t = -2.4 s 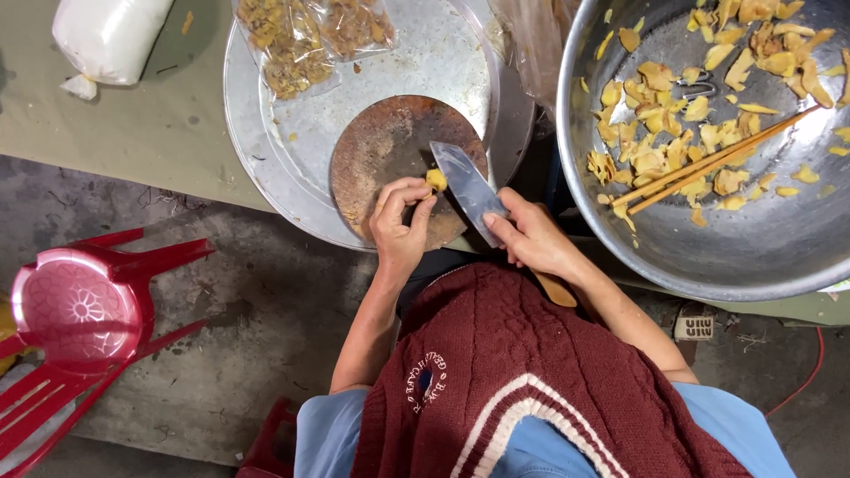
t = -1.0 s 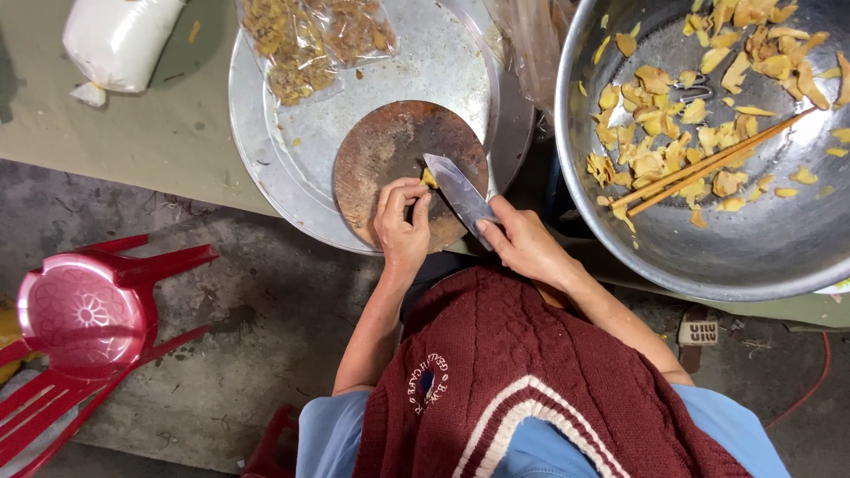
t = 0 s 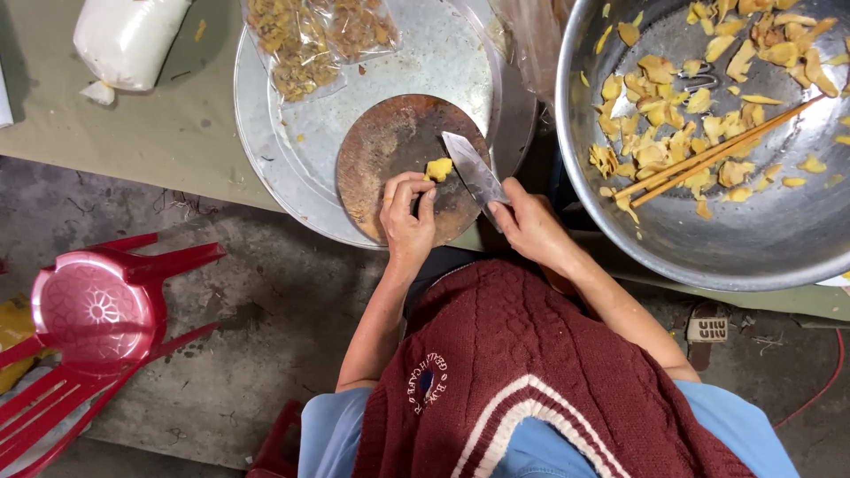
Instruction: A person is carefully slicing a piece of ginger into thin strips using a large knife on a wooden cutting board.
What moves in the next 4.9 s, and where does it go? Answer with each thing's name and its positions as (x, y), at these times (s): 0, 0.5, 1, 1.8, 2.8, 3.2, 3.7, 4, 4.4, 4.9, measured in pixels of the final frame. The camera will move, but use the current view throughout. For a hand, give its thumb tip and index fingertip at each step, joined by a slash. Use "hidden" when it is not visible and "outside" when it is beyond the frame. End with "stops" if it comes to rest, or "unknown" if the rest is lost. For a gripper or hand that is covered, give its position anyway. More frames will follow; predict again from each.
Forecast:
large kitchen knife with wooden handle: (482, 182) (474, 189) (463, 188) (482, 175) (466, 184) (465, 183) (472, 185) (466, 188) (467, 189) (481, 183)
left hand: (430, 189)/(429, 186) (430, 189)/(430, 187) (430, 190)/(431, 188) (432, 187)/(429, 182) (430, 189)/(421, 166) (428, 188)/(424, 168) (428, 188)/(426, 181) (430, 188)/(426, 186) stops
right hand: (492, 207)/(498, 205) (484, 217)/(489, 208) (476, 216)/(483, 211) (489, 205)/(495, 202) (484, 208)/(484, 205) (481, 205)/(483, 205) (486, 205)/(487, 206) (483, 208)/(485, 209) (485, 208)/(488, 207) (494, 204)/(493, 201)

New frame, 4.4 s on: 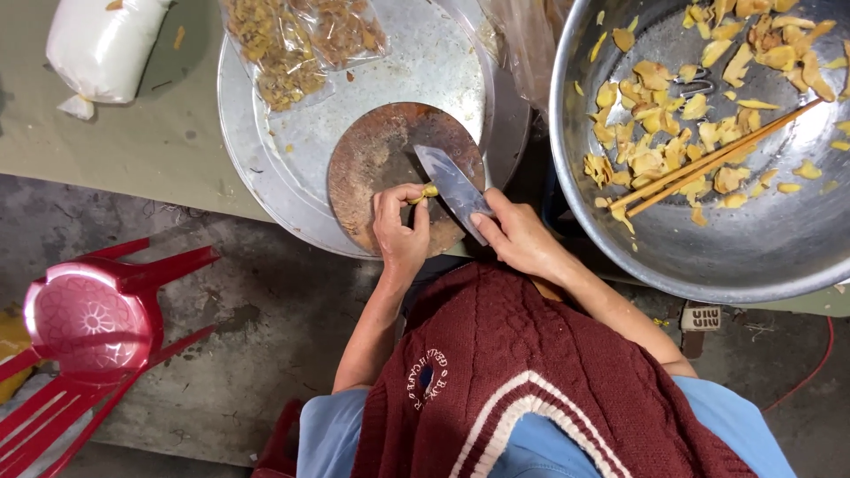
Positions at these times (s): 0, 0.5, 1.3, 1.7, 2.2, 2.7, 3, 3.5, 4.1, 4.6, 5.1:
large kitchen knife with wooden handle: (461, 198) (474, 191) (463, 196) (469, 192) (477, 191) (470, 196) (478, 189) (465, 197) (466, 205) (481, 194) (479, 196)
left hand: (421, 199)/(417, 200) (423, 200)/(417, 202) (421, 198)/(412, 192) (422, 196)/(409, 189) (420, 194)/(413, 188) (426, 193)/(417, 184) (423, 193)/(416, 183) (423, 192)/(418, 186) stops

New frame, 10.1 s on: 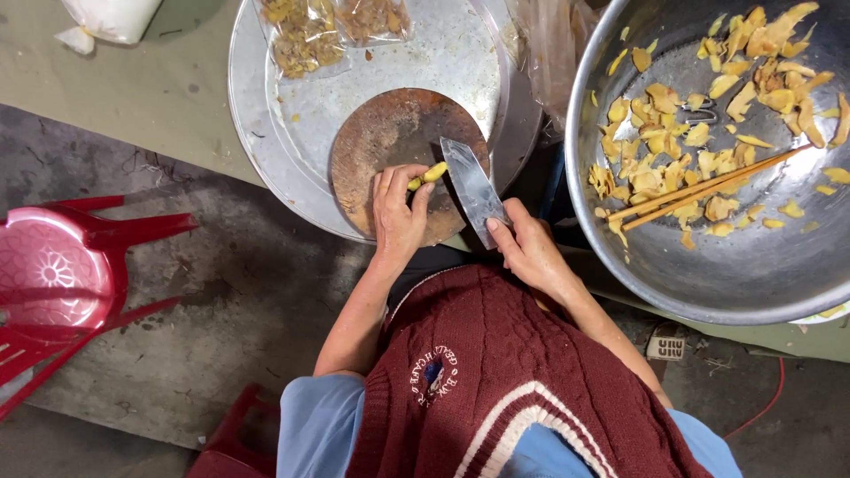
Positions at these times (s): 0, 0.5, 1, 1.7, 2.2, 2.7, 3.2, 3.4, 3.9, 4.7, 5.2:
large kitchen knife with wooden handle: (478, 197) (474, 195) (474, 192) (469, 192) (481, 186) (464, 198) (485, 194) (487, 195) (473, 196) (469, 190) (487, 177)
small yellow piece of ginger: (430, 174) (431, 177) (417, 169) (419, 169) (430, 170) (421, 168) (423, 138) (425, 153) (426, 174) (426, 174) (431, 169)
left hand: (431, 184)/(425, 174) (432, 180)/(431, 171) (411, 177)/(410, 169) (416, 178)/(411, 161) (407, 174)/(409, 152) (418, 179)/(412, 152) (420, 154)/(405, 129) (434, 172)/(414, 149) (433, 182)/(421, 162) stops
right hand: (495, 222)/(493, 225) (491, 220)/(497, 223) (490, 216)/(495, 223) (487, 219)/(491, 223) (497, 215)/(499, 217) (485, 222)/(492, 225) (502, 224)/(504, 225) (508, 222)/(504, 225) (494, 222)/(492, 218) (486, 220)/(488, 215) (498, 207)/(503, 203)

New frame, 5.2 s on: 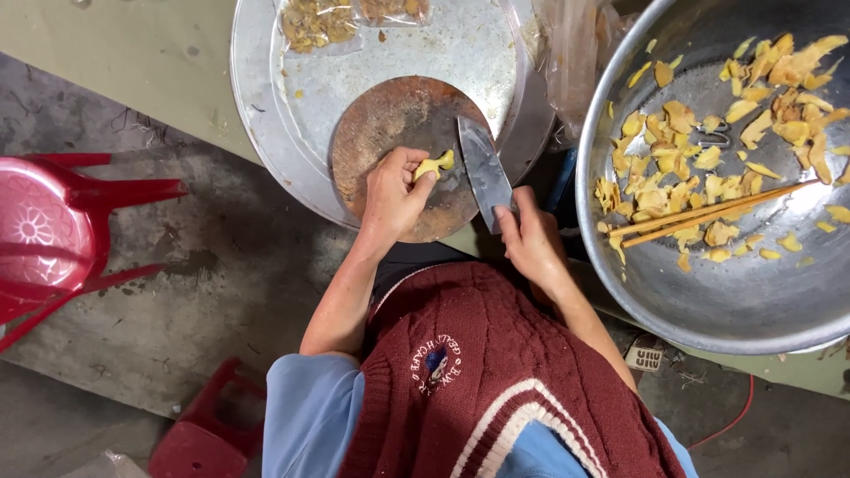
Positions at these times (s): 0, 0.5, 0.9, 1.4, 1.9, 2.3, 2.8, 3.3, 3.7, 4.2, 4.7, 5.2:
large kitchen knife with wooden handle: (489, 179) (469, 190) (472, 196) (489, 191) (465, 203) (465, 199) (468, 197) (491, 191) (494, 187) (490, 194) stops
small yellow piece of ginger: (433, 165) (428, 169) (428, 169) (434, 164) (430, 173) (429, 170) (431, 170) (439, 168) (439, 168) (440, 180) (431, 139) (448, 140)
left hand: (430, 174)/(426, 158) (431, 176)/(426, 158) (433, 175)/(427, 157) (434, 172)/(426, 155) (425, 167)/(427, 156) (423, 170)/(424, 154) (426, 171)/(425, 153) (427, 168)/(427, 154) (426, 170)/(428, 154) (430, 183)/(435, 168) (458, 165)/(426, 129) (455, 164)/(444, 130)
right hand: (498, 211)/(502, 207) (486, 221)/(488, 216) (486, 227)/(488, 224) (501, 226)/(503, 222) (482, 235)/(483, 226) (482, 231)/(482, 226) (485, 230)/(486, 225) (505, 224)/(505, 223) (506, 220)/(507, 220) (499, 227)/(499, 227) stops

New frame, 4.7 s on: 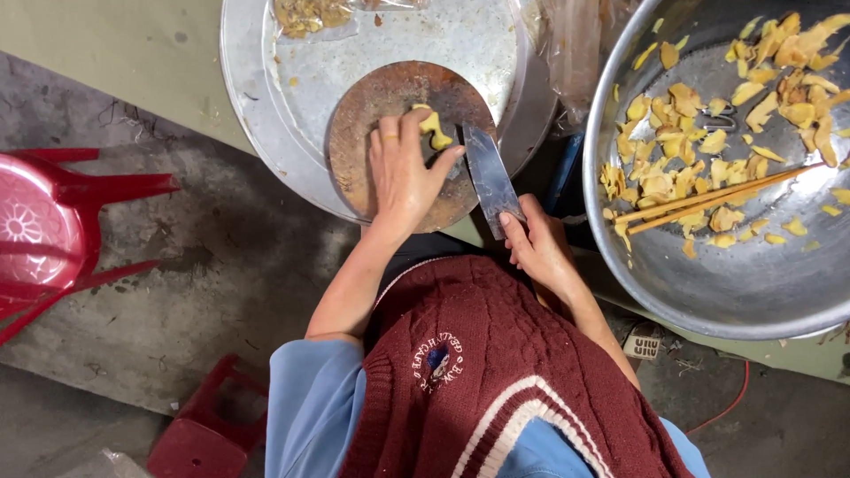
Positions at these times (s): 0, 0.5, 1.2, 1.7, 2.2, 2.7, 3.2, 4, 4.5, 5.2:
small yellow piece of ginger: (432, 126) (448, 128) (444, 158) (444, 157) (442, 157) (437, 162) (437, 161) (447, 150) (447, 151) (453, 156)
left hand: (459, 153)/(426, 116) (455, 153)/(444, 117) (445, 176)/(442, 138) (444, 172)/(444, 141) (442, 172)/(438, 147) (441, 170)/(438, 146) (442, 168)/(437, 143) (453, 169)/(448, 153) (447, 167)/(441, 149) (451, 171)/(449, 151)

